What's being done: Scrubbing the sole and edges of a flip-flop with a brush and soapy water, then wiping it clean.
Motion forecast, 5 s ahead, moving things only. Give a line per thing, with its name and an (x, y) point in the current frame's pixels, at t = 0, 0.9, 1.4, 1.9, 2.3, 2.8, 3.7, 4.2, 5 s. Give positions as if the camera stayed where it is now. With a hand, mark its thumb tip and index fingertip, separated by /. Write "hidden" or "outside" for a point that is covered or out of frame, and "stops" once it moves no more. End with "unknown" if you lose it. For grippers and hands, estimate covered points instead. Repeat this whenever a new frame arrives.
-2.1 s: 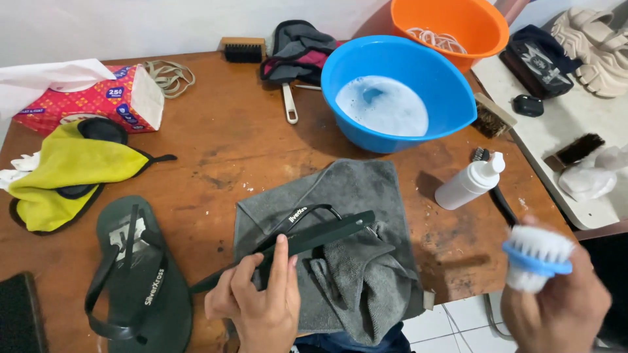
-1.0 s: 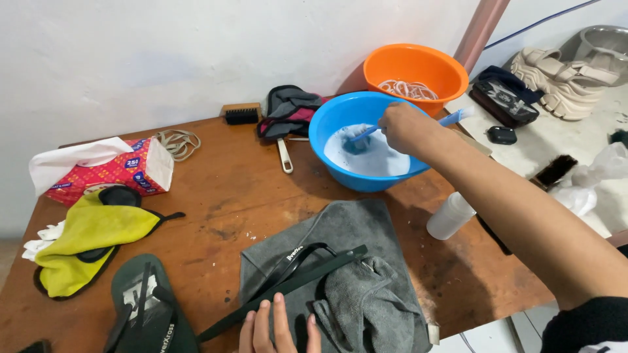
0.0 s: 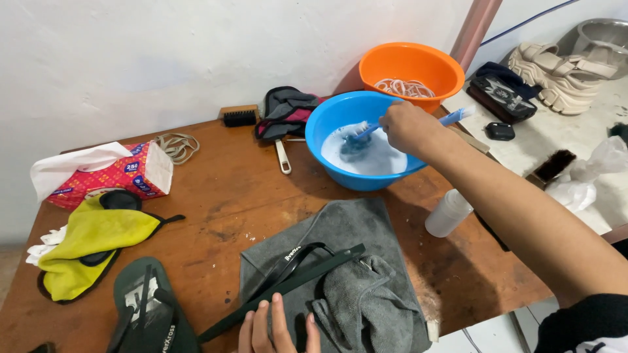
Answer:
blue long-handled brush with white bristles: (370, 129) (424, 52) (398, 123) (476, 46) (483, 121) (491, 206) (430, 246) stops
dark green flip-flop: (289, 280) (290, 282) (289, 280) (288, 279) (291, 279) (289, 279) (295, 288) stops
white foam pump bottle: (448, 214) (448, 214) (448, 214) (448, 214) (448, 214) (448, 214) (451, 204) (415, 323) (455, 289)
left hand: (309, 317)/(278, 296) (312, 316)/(280, 295) (310, 315)/(279, 294) (306, 316)/(276, 294) (304, 314)/(274, 298) (305, 317)/(271, 300) (303, 320)/(290, 312) (306, 322)/(289, 314) (311, 322)/(288, 307)
right hand: (385, 128)/(389, 137) (433, 59)/(428, 48) (406, 128)/(401, 124) (492, 62)/(480, 59) (567, 49)/(548, 79) (516, 230)/(516, 215) (432, 209)/(468, 173) (390, 322)/(407, 267) (450, 289)/(478, 241)

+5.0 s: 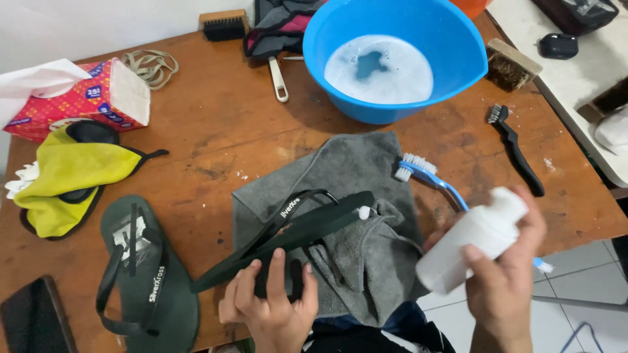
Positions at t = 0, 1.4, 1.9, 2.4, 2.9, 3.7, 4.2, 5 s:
blue long-handled brush with white bristles: (451, 191) (451, 191) (451, 191) (451, 191) (451, 191) (453, 271) (449, 274) (439, 270)
dark green flip-flop: (289, 235) (291, 241) (283, 247) (290, 245) (292, 246) (301, 248) (309, 251) (350, 253)
white foam pump bottle: (471, 243) (503, 162) stops
gray microfiber cloth: (368, 263) (520, 259) (567, 210) (371, 347) (362, 330) stops
left hand: (307, 268)/(281, 254) (303, 268)/(286, 253) (300, 271)/(288, 256) (300, 271)/(282, 264) (293, 272)/(279, 265) (301, 267)/(288, 249) (330, 263)/(326, 265) (347, 292)/(357, 228)
right hand: (468, 247)/(512, 191) (538, 259)/(538, 263) (420, 334)/(418, 344) outside (475, 245)/(497, 223) (483, 300)/(456, 270) (457, 295)/(455, 275) (447, 286)/(441, 267)

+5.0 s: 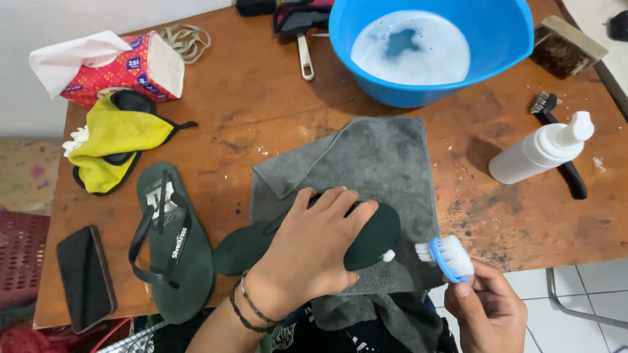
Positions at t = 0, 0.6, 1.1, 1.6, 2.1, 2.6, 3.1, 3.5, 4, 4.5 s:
blue long-handled brush with white bristles: (453, 263) (452, 261) (442, 168) (347, 230) (311, 210) (368, 243) (390, 137) (387, 144) (393, 173) (391, 181)
dark green flip-flop: (361, 235) (336, 211) (256, 169) (117, 78) (80, 76) (134, 115) (246, 169) (233, 173) (251, 182) (269, 195)
left hand: (355, 273)/(370, 210) (326, 257)/(350, 192) (285, 214)/(273, 93) (188, 102)/(41, 55) (150, 99)/outside (166, 135)/outside (278, 210)/(263, 55) (271, 219)/(246, 65) (247, 169)/(247, 120) (248, 158)/(272, 147)
right hand: (460, 280)/(458, 261) (456, 282)/(465, 250) (450, 201)/(469, 131) (348, 262)/(365, 244) (334, 238)/(341, 223) (384, 264)/(377, 238) (403, 163)/(410, 108) (396, 172)/(399, 118) (394, 191)/(407, 141) (394, 200)/(406, 147)

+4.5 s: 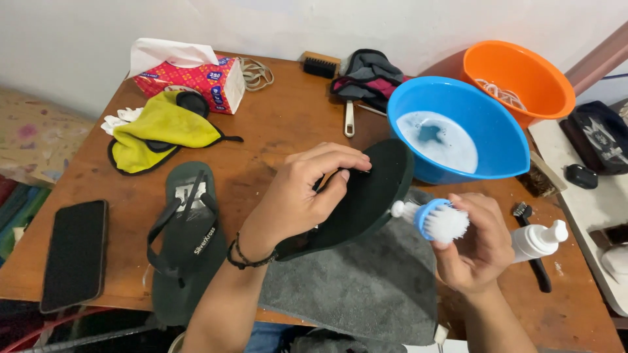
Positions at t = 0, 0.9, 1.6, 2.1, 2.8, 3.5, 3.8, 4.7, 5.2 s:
blue long-handled brush with white bristles: (443, 222) (449, 229) (366, 265) (379, 264) (463, 252) (416, 270) (430, 246) (462, 225) (427, 257)
dark green flip-flop: (351, 206) (360, 214) (361, 207) (362, 207) (336, 205) (361, 220) (356, 221) (351, 228) (351, 224)
left hand: (344, 172)/(367, 170) (350, 176)/(372, 179) (348, 172)/(371, 173) (350, 175)/(372, 174) (323, 165)/(346, 167) (345, 195)/(379, 180) (346, 193)/(378, 185) (343, 205)/(368, 185) (341, 198)/(361, 190)
right hand: (439, 238)/(455, 201) (444, 246)/(467, 209) (366, 290)/(373, 254) (377, 289)/(390, 255) (455, 268)/(483, 230) (418, 292)/(431, 247) (425, 263)/(448, 228) (449, 245)/(473, 212) (426, 277)/(440, 234)

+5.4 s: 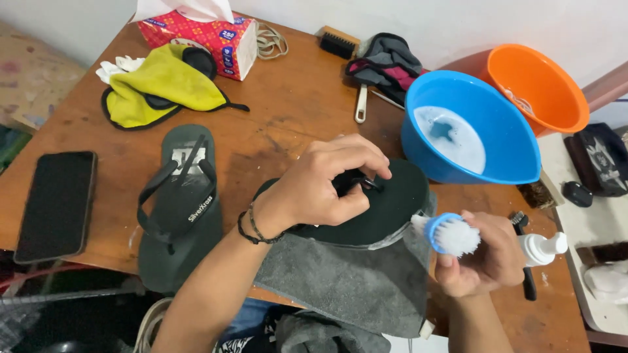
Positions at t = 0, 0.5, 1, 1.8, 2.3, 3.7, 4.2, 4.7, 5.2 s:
blue long-handled brush with white bristles: (452, 235) (459, 225) (425, 251) (445, 214) (389, 265) (413, 250) (443, 207) (426, 225) (362, 254)
dark green flip-flop: (365, 211) (367, 208) (362, 210) (358, 208) (352, 203) (355, 204) (361, 205) (357, 203) (356, 193)
left hand: (355, 184)/(384, 176) (357, 184)/(384, 175) (356, 184)/(381, 175) (351, 182)/(373, 174) (350, 174)/(366, 168) (351, 175)/(369, 166) (356, 180)/(378, 173) (354, 174)/(374, 166) (350, 163)/(363, 156)
right hand: (446, 251)/(466, 217) (449, 241)/(478, 214) (426, 272)/(440, 234) (436, 231)/(466, 206) (390, 282)/(414, 248) (414, 264)/(433, 230) (441, 227)/(452, 207) (418, 240)/(448, 219) (359, 278)/(372, 249)

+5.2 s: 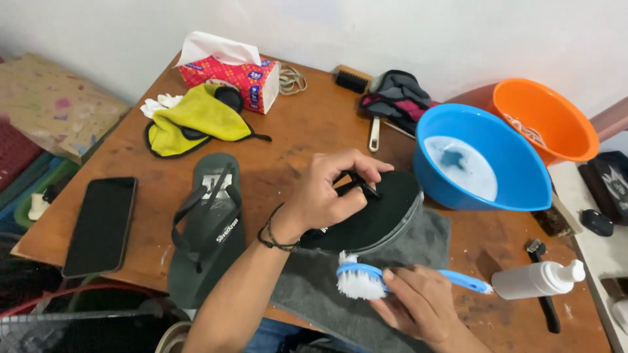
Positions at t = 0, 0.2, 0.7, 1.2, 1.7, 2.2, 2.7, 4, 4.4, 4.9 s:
blue long-handled brush with white bristles: (375, 276) (359, 272) (364, 276) (412, 267) (443, 244) (452, 225) (398, 271) (452, 221) (420, 263) (412, 261)
left hand: (363, 189)/(374, 182) (363, 186)/(374, 181) (367, 189)/(381, 181) (365, 187)/(376, 182) (364, 200)/(380, 195) (362, 200)/(376, 198) (362, 191)/(374, 185) (366, 202)/(381, 196) (360, 194)/(371, 192) (363, 197)/(376, 193)
right hand: (372, 299)/(384, 270) (359, 293)/(367, 267) (366, 294)/(373, 273) (409, 286)/(433, 264) (440, 262)/(464, 239) (447, 244)/(468, 223) (401, 289)/(419, 261) (446, 236)/(466, 223) (417, 278)/(440, 254) (412, 277)/(430, 254)

